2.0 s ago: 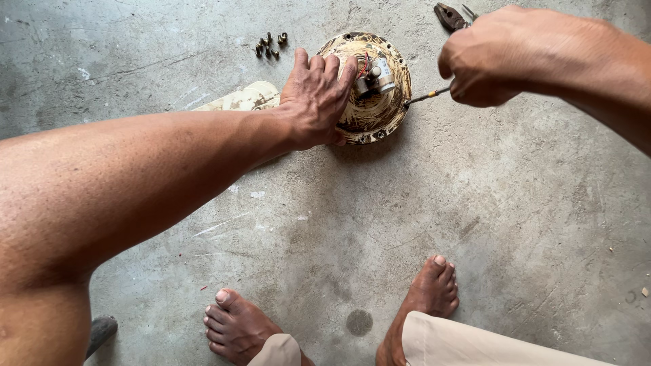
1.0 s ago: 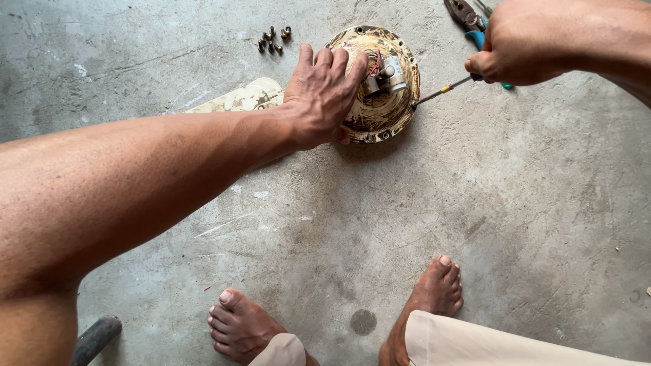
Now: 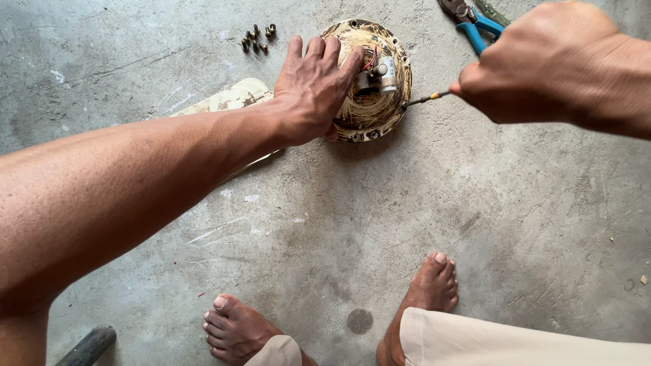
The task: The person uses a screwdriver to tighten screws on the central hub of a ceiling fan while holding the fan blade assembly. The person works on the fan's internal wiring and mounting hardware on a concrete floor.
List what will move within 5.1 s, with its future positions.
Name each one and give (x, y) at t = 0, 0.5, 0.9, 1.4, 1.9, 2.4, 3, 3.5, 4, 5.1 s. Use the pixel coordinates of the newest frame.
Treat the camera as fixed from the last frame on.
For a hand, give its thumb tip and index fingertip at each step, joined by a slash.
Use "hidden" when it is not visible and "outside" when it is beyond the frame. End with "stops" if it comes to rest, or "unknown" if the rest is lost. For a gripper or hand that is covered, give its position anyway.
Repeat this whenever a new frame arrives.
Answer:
purple-handled screwdriver with yellow band: (448, 94) (438, 106) (455, 102) (452, 98) (448, 90) (435, 83) (420, 89) (434, 89) (427, 84) (442, 67)
left hand: (323, 101)/(358, 42) (329, 115)/(356, 45) (328, 115)/(358, 44) (324, 117)/(355, 42) (315, 103)/(369, 42) (312, 81)/(374, 44) (316, 86)/(374, 41) (357, 117)/(353, 22) (422, 86)/(412, 57) (353, 98)/(357, 16)
right hand: (478, 79)/(531, 79) (475, 114)/(495, 128) (491, 103)/(507, 118) (470, 99)/(493, 106) (457, 91)/(478, 97) (479, 72)/(498, 89) (462, 80)/(494, 87) (465, 85)/(497, 97) (444, 59)/(459, 61) (464, 43)/(516, 67)

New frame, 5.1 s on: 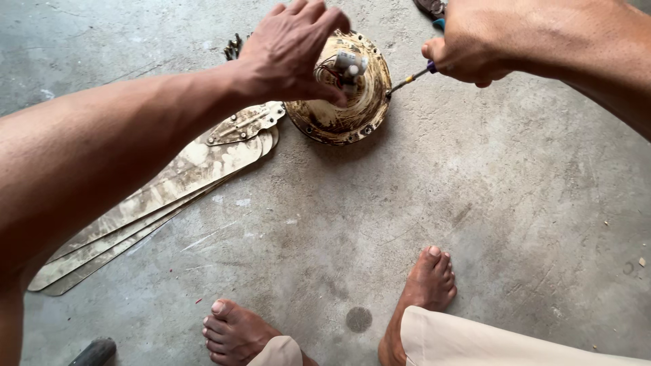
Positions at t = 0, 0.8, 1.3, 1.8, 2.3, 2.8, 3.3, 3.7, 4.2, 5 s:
purple-handled screwdriver with yellow band: (425, 70) (432, 76) (427, 78) (413, 86) (440, 75) (403, 95) (432, 75) (446, 69) (437, 63) (433, 67)
round cream ceiling fan motor hub: (338, 88) (350, 90) (348, 89) (350, 87) stops
left hand: (341, 106)/(339, 27) (316, 120)/(324, 55) (315, 114)/(315, 64) (318, 111)/(317, 65) (314, 109)/(317, 64) (318, 109)/(318, 65) (314, 103)/(318, 59) (314, 101)/(316, 63) (317, 110)/(317, 56) (311, 103)/(319, 53)
right hand: (443, 46)/(497, 65) (444, 65)/(492, 63) (439, 76)/(472, 74) (424, 61)/(445, 73) (450, 58)/(507, 70) (430, 71)/(463, 81) (446, 57)/(458, 52) (459, 42)/(512, 60) (448, 58)/(487, 62) (450, 56)/(499, 65)

